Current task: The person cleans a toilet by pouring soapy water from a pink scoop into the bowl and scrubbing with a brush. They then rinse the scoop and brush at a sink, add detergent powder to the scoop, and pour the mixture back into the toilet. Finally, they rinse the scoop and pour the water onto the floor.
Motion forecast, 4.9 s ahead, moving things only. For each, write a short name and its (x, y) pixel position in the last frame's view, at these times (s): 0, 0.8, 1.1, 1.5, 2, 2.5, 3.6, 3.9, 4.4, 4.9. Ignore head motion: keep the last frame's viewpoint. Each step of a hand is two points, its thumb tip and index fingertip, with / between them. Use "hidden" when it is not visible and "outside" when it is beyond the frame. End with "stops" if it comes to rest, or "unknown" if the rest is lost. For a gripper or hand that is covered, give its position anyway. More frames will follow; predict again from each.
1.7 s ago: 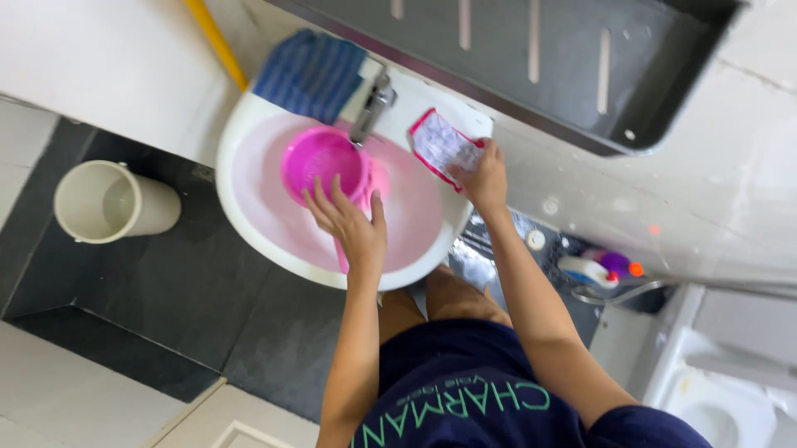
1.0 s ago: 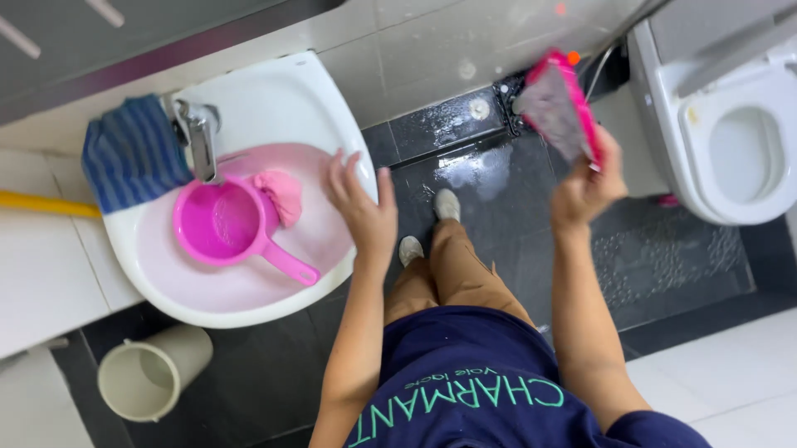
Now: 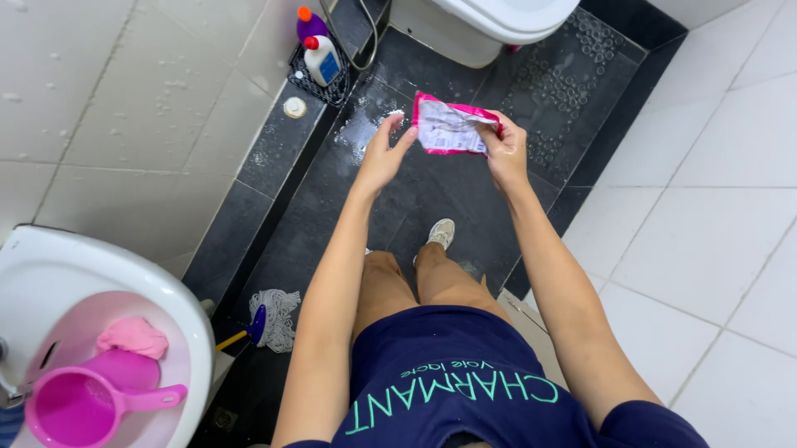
pink plastic scoop: (85, 402) (85, 402) (85, 402) (85, 402) (85, 402) (76, 402) outside outside outside outside
pink Surf detergent sachet: (452, 127) (358, 174) (309, 207) (257, 249) (179, 288) (138, 316) hidden hidden hidden hidden
left hand: (414, 135)/(401, 117) (355, 158)/(349, 165) (312, 208)/(302, 211) (247, 263)/(239, 271) (147, 317)/(157, 316) (125, 381)/(143, 375) (424, 69)/(419, 70) outside outside outside
right hand: (481, 128)/(474, 117) (359, 181)/(366, 174) (307, 207)/(305, 201) (248, 248)/(242, 245) (160, 286)/(153, 285) (133, 309)/(111, 300) (460, 2)/(467, 15) outside outside outside

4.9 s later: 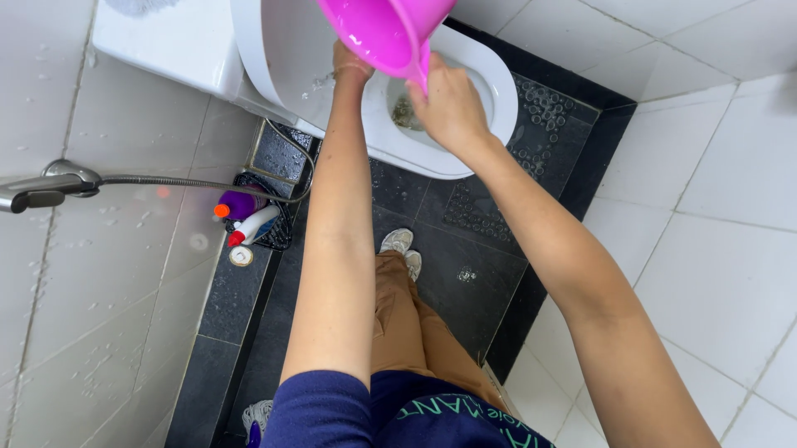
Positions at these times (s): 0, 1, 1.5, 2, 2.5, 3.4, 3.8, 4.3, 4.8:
pink plastic scoop: (386, 25) (627, 155) (565, 321) (487, 199) (341, 307) outside outside outside outside
left hand: (378, 41)/(367, 40) (377, 85)/(383, 74) (318, 371)/(296, 361) outside outside outside outside outside outside
right hand: (411, 85)/(424, 74) (581, 204)/(604, 194) (561, 350)/(568, 356) (491, 238)/(494, 239) (374, 329)/(377, 317) outside outside outside outside

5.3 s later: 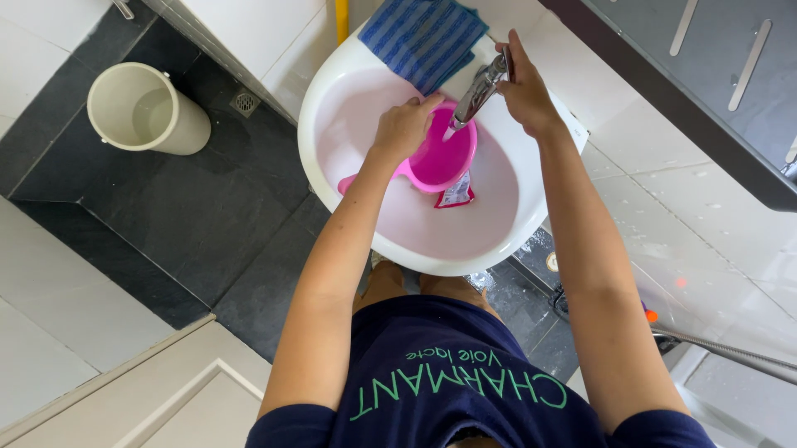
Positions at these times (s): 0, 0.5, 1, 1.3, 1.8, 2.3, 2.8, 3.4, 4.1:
pink plastic scoop: (440, 152) (440, 152) (440, 155) (440, 150) (439, 152) (439, 152) (439, 152) (407, 148) (408, 150)
pink Surf detergent sachet: (456, 193) (456, 193) (456, 193) (456, 193) (456, 193) (456, 193) (456, 193) (455, 184) (475, 181)
left hand: (431, 117)/(440, 99) (431, 116)/(440, 99) (430, 114)/(442, 100) (423, 114)/(437, 99) (423, 114)/(437, 98) (422, 114)/(438, 98) (422, 114)/(437, 97) (376, 132)/(366, 116) (474, 203)/(462, 195)
right hand: (497, 85)/(516, 32) (503, 73)/(495, 37) (502, 57)/(500, 34) (506, 58)/(507, 46) (500, 71)/(522, 90) (502, 71)/(523, 94) (498, 74)/(517, 96) (469, 146)/(475, 153) (479, 191)/(480, 207)

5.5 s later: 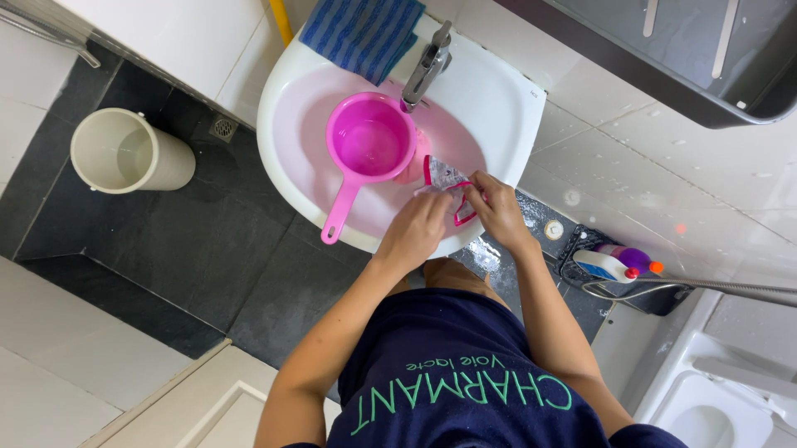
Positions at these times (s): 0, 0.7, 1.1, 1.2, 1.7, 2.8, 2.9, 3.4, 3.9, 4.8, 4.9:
left hand: (440, 212)/(439, 194) (466, 201)/(469, 188) (456, 190)/(458, 188) (457, 193)/(458, 187) (443, 209)/(454, 192) (443, 191)/(446, 189) (447, 193)/(449, 194) (446, 190)/(447, 193) (426, 200)/(418, 195) stops
right hand: (467, 185)/(471, 191) (472, 182)/(472, 191) (466, 184)/(467, 192) (469, 181)/(469, 190) (468, 176)/(468, 186) (461, 187)/(451, 178) (462, 187)/(452, 178) (463, 191)/(452, 180) (456, 189)/(447, 182) stops

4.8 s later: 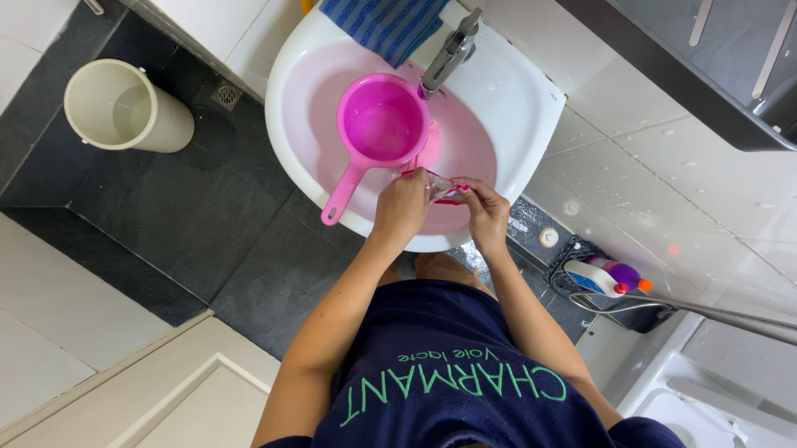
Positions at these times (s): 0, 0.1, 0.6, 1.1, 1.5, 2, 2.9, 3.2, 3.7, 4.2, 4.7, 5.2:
pink Surf detergent sachet: (443, 189) (444, 188) (449, 180) (504, 129) (528, 95) (520, 93) (510, 90) (515, 107) (500, 138) (496, 137) (479, 138) (509, 112)
left hand: (430, 186)/(421, 183) (434, 187)/(421, 183) (425, 187)/(426, 179) (400, 144)/(400, 128) (391, 104)/(395, 111) (392, 114)/(400, 117) (448, 160)/(445, 160) (426, 173)/(426, 173) (480, 123)/(474, 116) (490, 115)/(486, 112) (467, 122)/(464, 121) (411, 94)/(416, 99)
right hand: (463, 188)/(455, 180) (465, 188)/(456, 180) (477, 178)/(469, 169) (545, 130)/(541, 124) (562, 92)/(579, 82) (528, 100)/(545, 83) (519, 89)/(531, 54) (534, 91)/(538, 83) (522, 128)/(523, 122) (497, 141)/(496, 133) (506, 139)/(495, 135) (533, 107)/(536, 104)

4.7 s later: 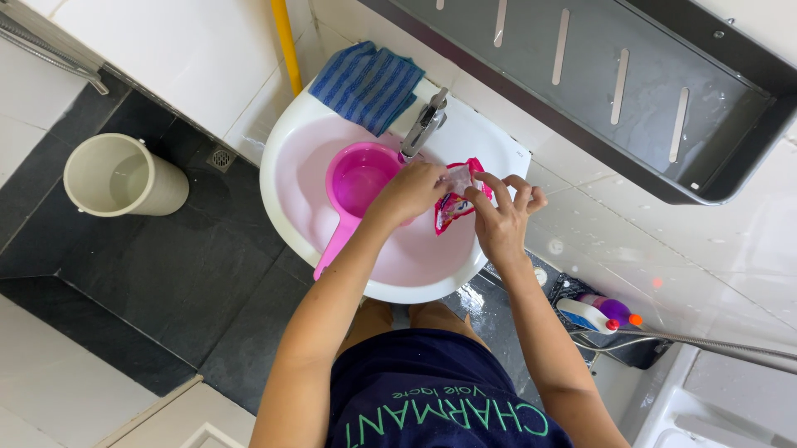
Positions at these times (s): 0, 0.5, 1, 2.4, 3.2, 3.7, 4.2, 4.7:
pink plastic scoop: (365, 184) (365, 184) (365, 184) (387, 185) (397, 183) (394, 184) (389, 185) (386, 185)
pink Surf detergent sachet: (457, 194) (481, 171) (498, 146) stops
left hand: (444, 182)/(442, 181) (393, 160)/(398, 164) (369, 179)/(367, 186) (393, 193)/(393, 195) (411, 175)/(404, 179) (399, 198)/(397, 181) (401, 195)/(402, 183) (401, 191)/(399, 185)
right hand: (479, 196)/(470, 193) (501, 167)/(503, 165) (454, 143)/(464, 130) (419, 189)/(422, 188) (428, 193)/(429, 192) (424, 195)/(425, 196) (419, 198)/(419, 198) (417, 199)/(417, 199)

